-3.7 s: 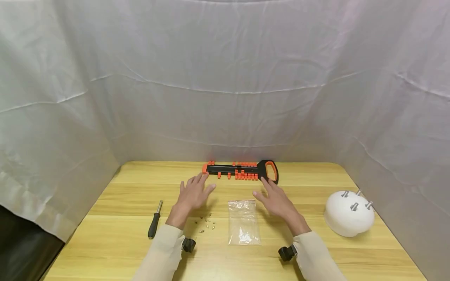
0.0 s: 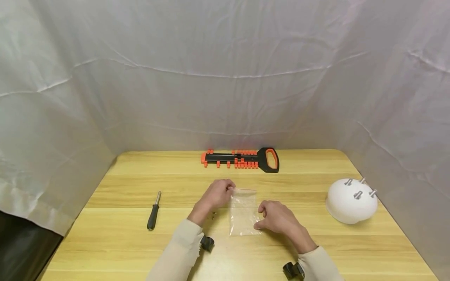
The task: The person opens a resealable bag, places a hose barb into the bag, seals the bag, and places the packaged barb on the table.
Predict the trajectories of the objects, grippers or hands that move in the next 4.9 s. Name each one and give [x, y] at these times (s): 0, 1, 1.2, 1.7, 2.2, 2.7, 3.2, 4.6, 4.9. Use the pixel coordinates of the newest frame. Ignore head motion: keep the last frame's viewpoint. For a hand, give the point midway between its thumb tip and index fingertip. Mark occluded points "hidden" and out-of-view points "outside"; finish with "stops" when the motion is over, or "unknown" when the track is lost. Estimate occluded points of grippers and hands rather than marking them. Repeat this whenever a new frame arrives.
clear resealable plastic bag: [244, 212] [246, 207] [247, 207] [251, 209] [251, 213] [246, 213] [245, 212] [255, 209] [256, 209]
left hand: [235, 189] [227, 195] [228, 200] [231, 215] [231, 220] [233, 216] [232, 211] [255, 202] [254, 202]
right hand: [257, 221] [266, 211] [268, 205] [266, 198] [261, 192] [261, 186] [263, 188] [255, 195] [254, 196]

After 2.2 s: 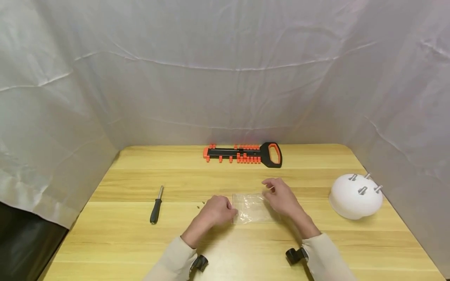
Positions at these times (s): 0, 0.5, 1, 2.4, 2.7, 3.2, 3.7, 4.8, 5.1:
left hand: [234, 215] [235, 211] [235, 207] [257, 198] [256, 198] [255, 197] [256, 199] [244, 199] [245, 201]
right hand: [264, 188] [263, 182] [265, 184] [257, 191] [256, 191] [254, 192] [254, 193] [257, 200] [254, 198]

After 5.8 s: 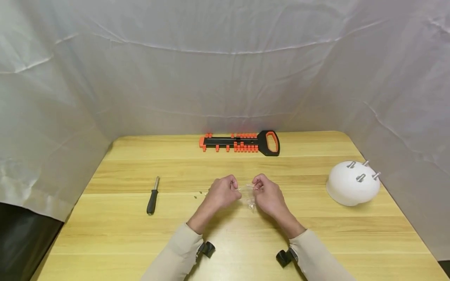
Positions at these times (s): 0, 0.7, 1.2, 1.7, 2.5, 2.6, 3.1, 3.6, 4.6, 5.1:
small metal hose barb: [200, 192] [200, 192] [200, 192] [200, 192] hidden hidden hidden hidden [199, 191] [198, 180]
left hand: [239, 192] [239, 193] [237, 191] [238, 192] [231, 184] [225, 183] [209, 181] [202, 190] [203, 191] [202, 180]
right hand: [255, 187] [251, 191] [244, 189] [242, 192] stops

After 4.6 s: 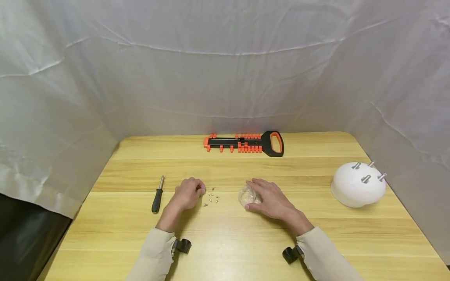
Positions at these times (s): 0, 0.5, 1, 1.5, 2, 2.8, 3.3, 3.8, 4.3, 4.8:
small metal hose barb: [202, 190] [202, 180] [213, 178] [235, 183] hidden hidden hidden hidden hidden hidden
left hand: [206, 190] [206, 179] [218, 177] [238, 183] [248, 192] [243, 190] [219, 184] [206, 187] [201, 196] [201, 197]

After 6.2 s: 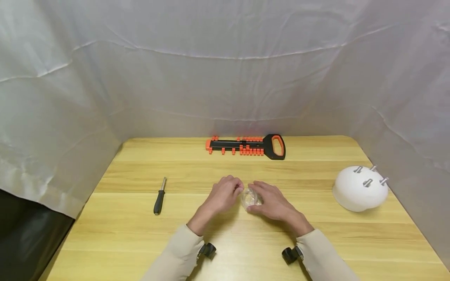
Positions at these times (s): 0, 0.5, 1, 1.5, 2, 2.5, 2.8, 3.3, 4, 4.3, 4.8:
small metal hose barb: hidden hidden hidden hidden hidden [215, 192] [214, 192] [214, 191] [232, 191] [241, 193] hidden
left hand: [244, 189] [250, 194] [246, 187] [225, 180] [218, 183] [217, 191] [217, 191] [216, 191] [235, 191] [243, 194] [250, 196]

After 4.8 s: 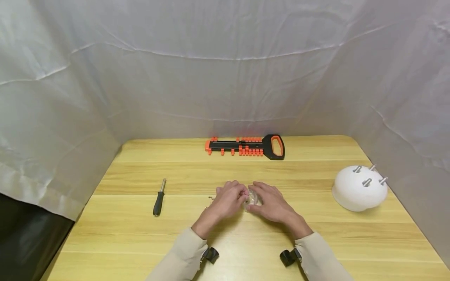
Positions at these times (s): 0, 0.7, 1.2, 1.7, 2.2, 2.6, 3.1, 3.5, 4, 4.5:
small metal hose barb: hidden hidden hidden [211, 197] [211, 197] [210, 198] [210, 198] [211, 196] [224, 192] [240, 193]
left hand: [249, 197] [238, 194] [221, 196] [215, 198] [214, 197] [211, 199] [211, 200] [212, 196] [225, 191] [242, 195]

